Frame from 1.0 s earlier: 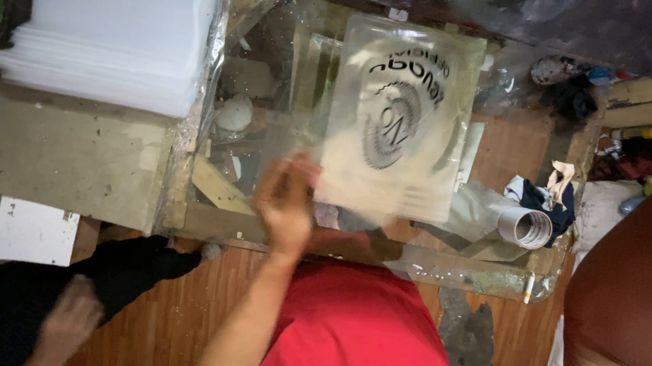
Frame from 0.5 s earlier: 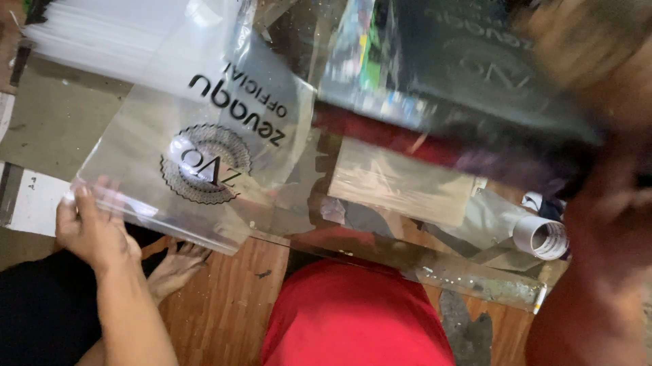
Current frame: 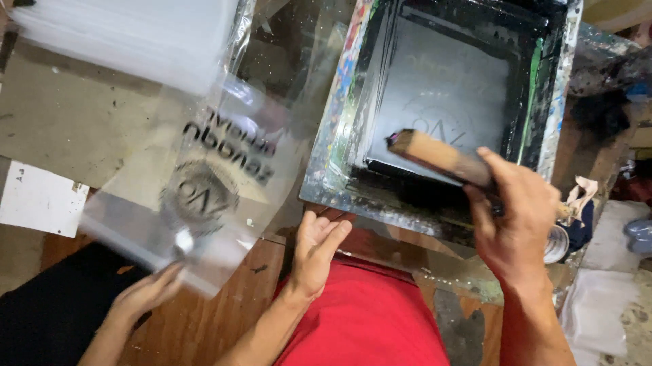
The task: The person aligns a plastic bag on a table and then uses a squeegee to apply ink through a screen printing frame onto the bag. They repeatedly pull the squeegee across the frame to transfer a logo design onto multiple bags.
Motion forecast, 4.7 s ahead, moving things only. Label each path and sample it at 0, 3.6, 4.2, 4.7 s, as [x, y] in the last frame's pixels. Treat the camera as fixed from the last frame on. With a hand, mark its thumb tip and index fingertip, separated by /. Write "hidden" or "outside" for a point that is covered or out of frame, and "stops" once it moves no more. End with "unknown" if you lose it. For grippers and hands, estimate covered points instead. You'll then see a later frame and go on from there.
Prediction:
paint-stained screen printing frame: [443, 107] [465, 71] [432, 99] [432, 107]
wooden-handled squeegee: [469, 173] [597, 64] [488, 36] [458, 75]
left hand: [349, 226]/[327, 230] [154, 190]/[89, 184] [355, 233]/[331, 227] [356, 230]/[328, 228]
right hand: [474, 183]/[486, 153] [626, 143]/[623, 172] [482, 49]/[484, 20] [452, 90]/[446, 61]

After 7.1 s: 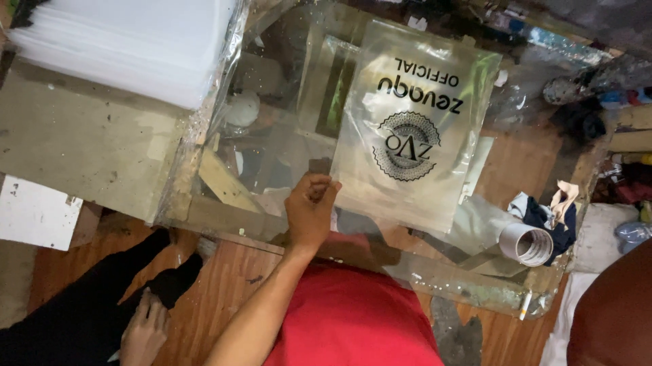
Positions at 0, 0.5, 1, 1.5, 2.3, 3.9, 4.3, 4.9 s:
paint-stained screen printing frame: hidden hidden [456, 89] [429, 121] [424, 121] hidden hidden [441, 100]
wooden-handled squeegee: hidden hidden [614, 92] [455, 190] [433, 128] hidden hidden [562, 122]
clear plastic bag with logo: [413, 127] [399, 139] [257, 156] [228, 200] hidden hidden hidden hidden
clear plastic bag with logo: hidden hidden [395, 196] hidden hidden [411, 131] [382, 152] [259, 159]
left hand: [337, 185]/[330, 180] [308, 179]/[309, 179] [204, 217]/[163, 206] [351, 247]/[328, 242] [346, 234]/[334, 220] [345, 191]/[337, 188] [284, 194]/[278, 181] [318, 238]/[290, 202]

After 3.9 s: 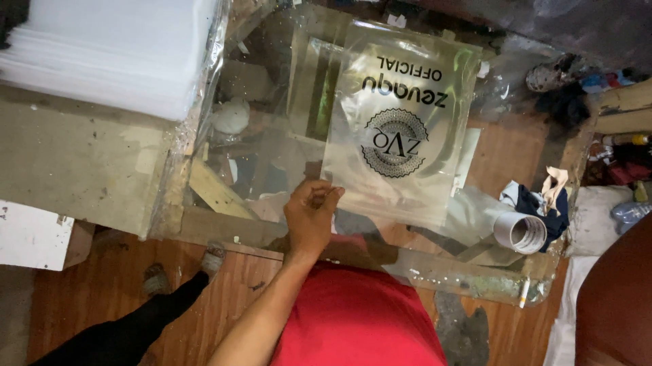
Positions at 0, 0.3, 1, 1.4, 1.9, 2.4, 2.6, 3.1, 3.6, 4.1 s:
paint-stained screen printing frame: hidden hidden [424, 91] [412, 106] [408, 110] [409, 117] [410, 114] [405, 118] [404, 114] [395, 117]
wooden-handled squeegee: hidden hidden [543, 104] [463, 159] [449, 9] [436, 93] [425, 175] [414, 205] [428, 89] [458, 14]
clear plastic bag with logo: [399, 124] [371, 148] [247, 162] [247, 162] hidden hidden hidden hidden hidden hidden
left hand: [338, 189]/[331, 187] [277, 196]/[270, 184] [312, 237]/[283, 203] [357, 252]/[331, 246] [352, 239]/[326, 244] [355, 240]/[330, 242] [356, 237]/[332, 239] [353, 234]/[337, 229] [354, 234]/[338, 225] [355, 228]/[318, 249]

